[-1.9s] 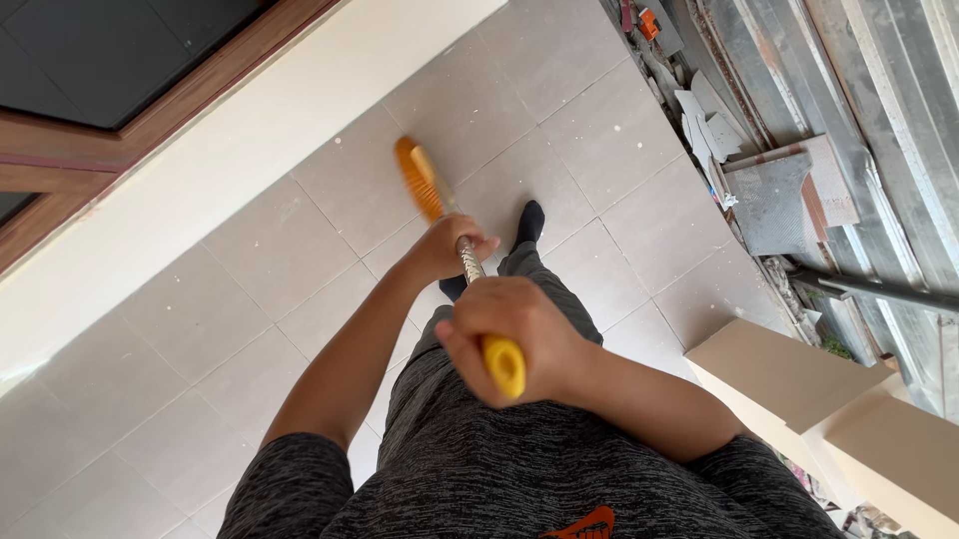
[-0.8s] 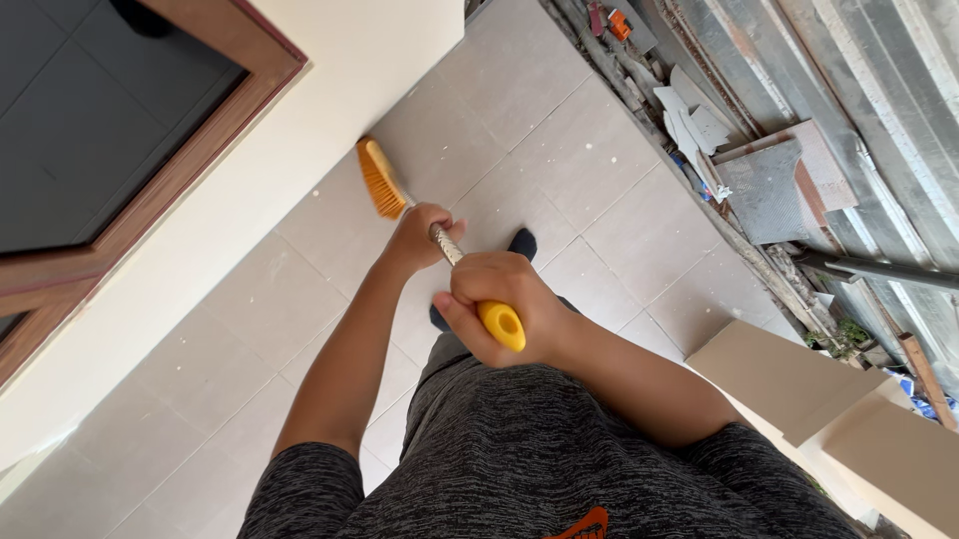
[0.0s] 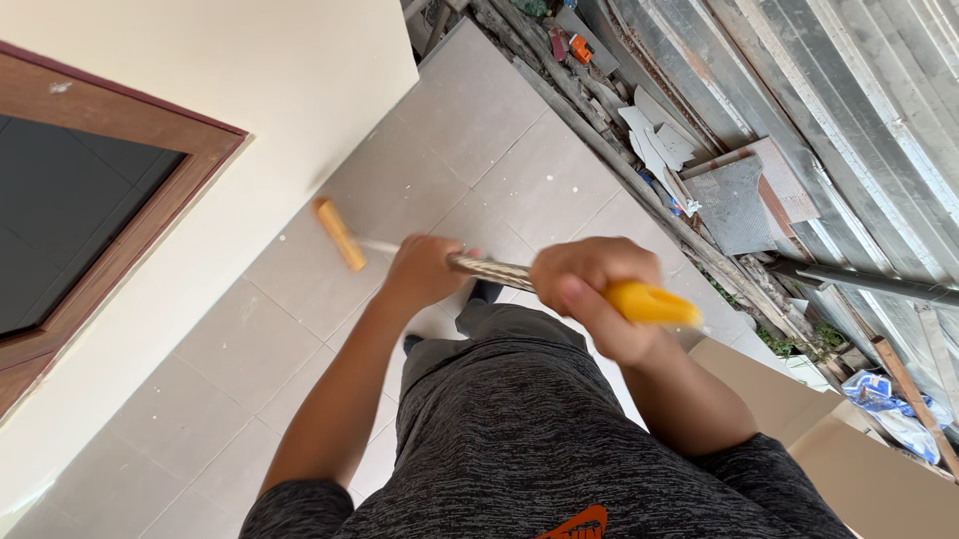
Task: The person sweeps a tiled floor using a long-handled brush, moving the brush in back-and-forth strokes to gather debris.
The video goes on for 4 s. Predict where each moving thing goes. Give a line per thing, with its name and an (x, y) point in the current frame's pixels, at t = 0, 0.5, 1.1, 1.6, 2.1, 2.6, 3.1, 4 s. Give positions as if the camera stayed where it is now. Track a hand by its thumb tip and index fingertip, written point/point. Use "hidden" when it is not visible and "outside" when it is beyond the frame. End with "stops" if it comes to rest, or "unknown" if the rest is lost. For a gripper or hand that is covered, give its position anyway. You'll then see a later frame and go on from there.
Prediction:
long-handled broom with orange bristles and yellow grip: (462, 264) (468, 266) (462, 173) (473, 165) (424, 159) (445, 154) (430, 110) (387, 119)
left hand: (481, 255)/(446, 276) (486, 257)/(460, 274) (495, 162)/(482, 164) (507, 186)/(508, 167) (420, 150)/(416, 139) (392, 102)/(389, 95) (455, 225)/(416, 205) (435, 228)/(391, 206)
right hand: (562, 287)/(596, 306) (479, 332)/(528, 341) (406, 314)/(403, 295) (291, 232)/(322, 203) (399, 168)/(421, 106) (450, 178)/(454, 161) (428, 105)/(428, 103) (391, 134)/(395, 129)

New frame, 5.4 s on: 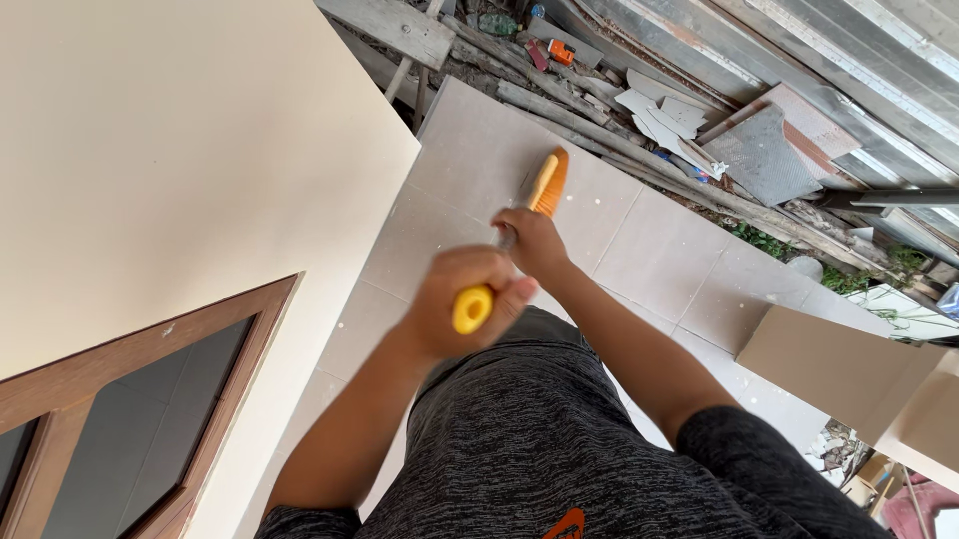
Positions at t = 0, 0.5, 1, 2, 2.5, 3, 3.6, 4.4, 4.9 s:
long-handled broom with orange bristles and yellow grip: (508, 237) (448, 199) (492, 253) (440, 195) (519, 247) (495, 184) (491, 235) (490, 186) (466, 224)
left hand: (537, 291)/(501, 306) (536, 298)/(495, 302) (449, 351)/(440, 347) (530, 326)/(485, 317) (535, 289)/(510, 296) (606, 318)/(562, 304) (553, 331)/(502, 316) (584, 291)/(539, 293) (575, 328)/(518, 339)
right hand: (503, 230)/(496, 223) (437, 182)/(428, 181) (498, 243)/(491, 225) (421, 170)/(418, 157) (506, 253)/(499, 242) (464, 158)/(457, 161) (486, 246)/(479, 235) (472, 158)/(468, 153) (456, 211)/(449, 204)

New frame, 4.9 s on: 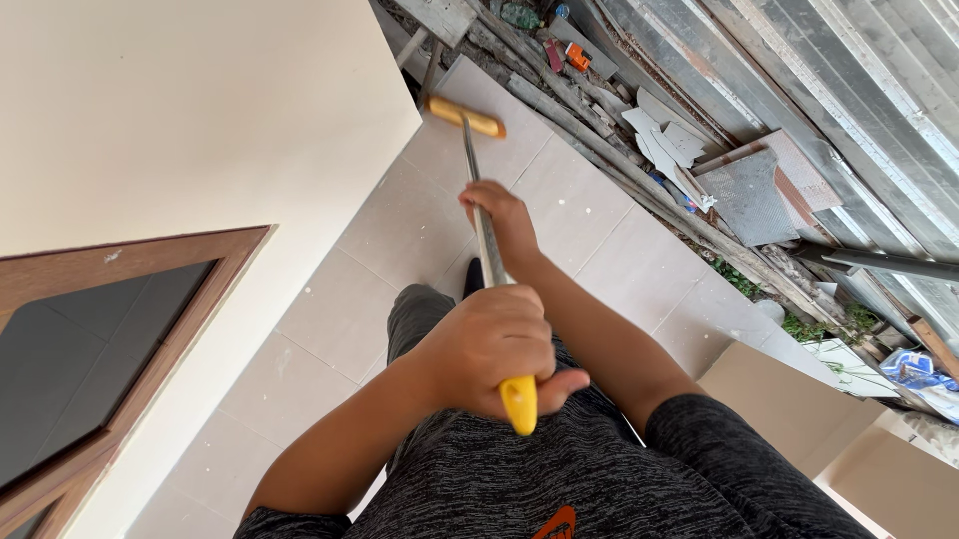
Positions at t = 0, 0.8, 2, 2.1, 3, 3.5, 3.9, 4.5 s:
long-handled broom with orange bristles and yellow grip: (485, 232) (564, 265) (384, 384) (393, 379) (546, 261) (531, 369) (472, 337) (440, 332)
left hand: (581, 378)/(520, 374) (623, 412)/(634, 365) (385, 365)/(384, 362) (396, 355)/(397, 351) (453, 355)/(443, 321) (496, 351)/(480, 293) (462, 315)/(453, 302) (434, 304)/(428, 294)
right hand: (473, 210)/(468, 202) (539, 227)/(537, 220) (433, 415)/(438, 424) (425, 438)/(430, 445) (466, 336)/(475, 334) (474, 458)/(490, 451) (680, 444)/(652, 425) (501, 416)/(519, 416)

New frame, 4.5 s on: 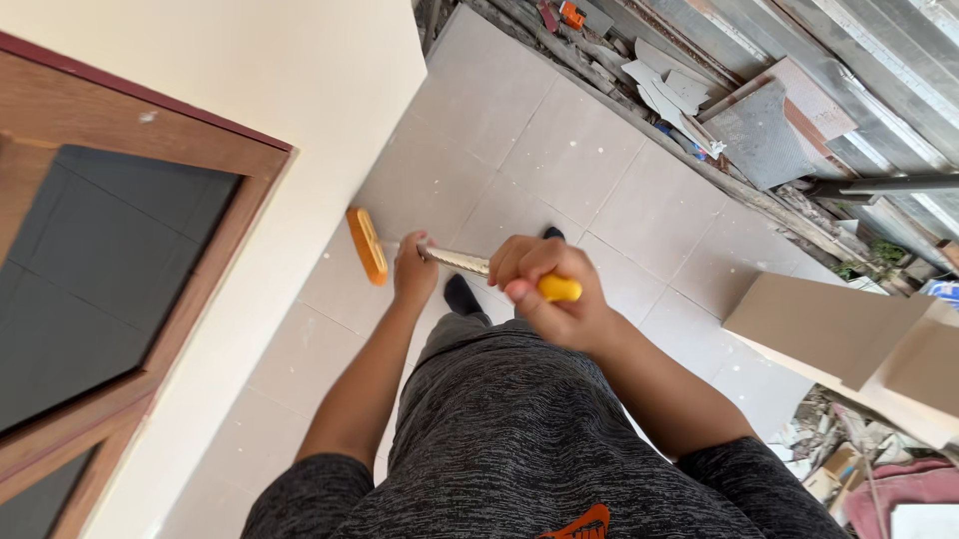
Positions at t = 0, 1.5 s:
long-handled broom with orange bristles and yellow grip: (441, 256) (524, 261)
left hand: (432, 245)/(425, 237) (529, 218)/(515, 227)
right hand: (511, 291)/(531, 289) (532, 511)/(570, 458)

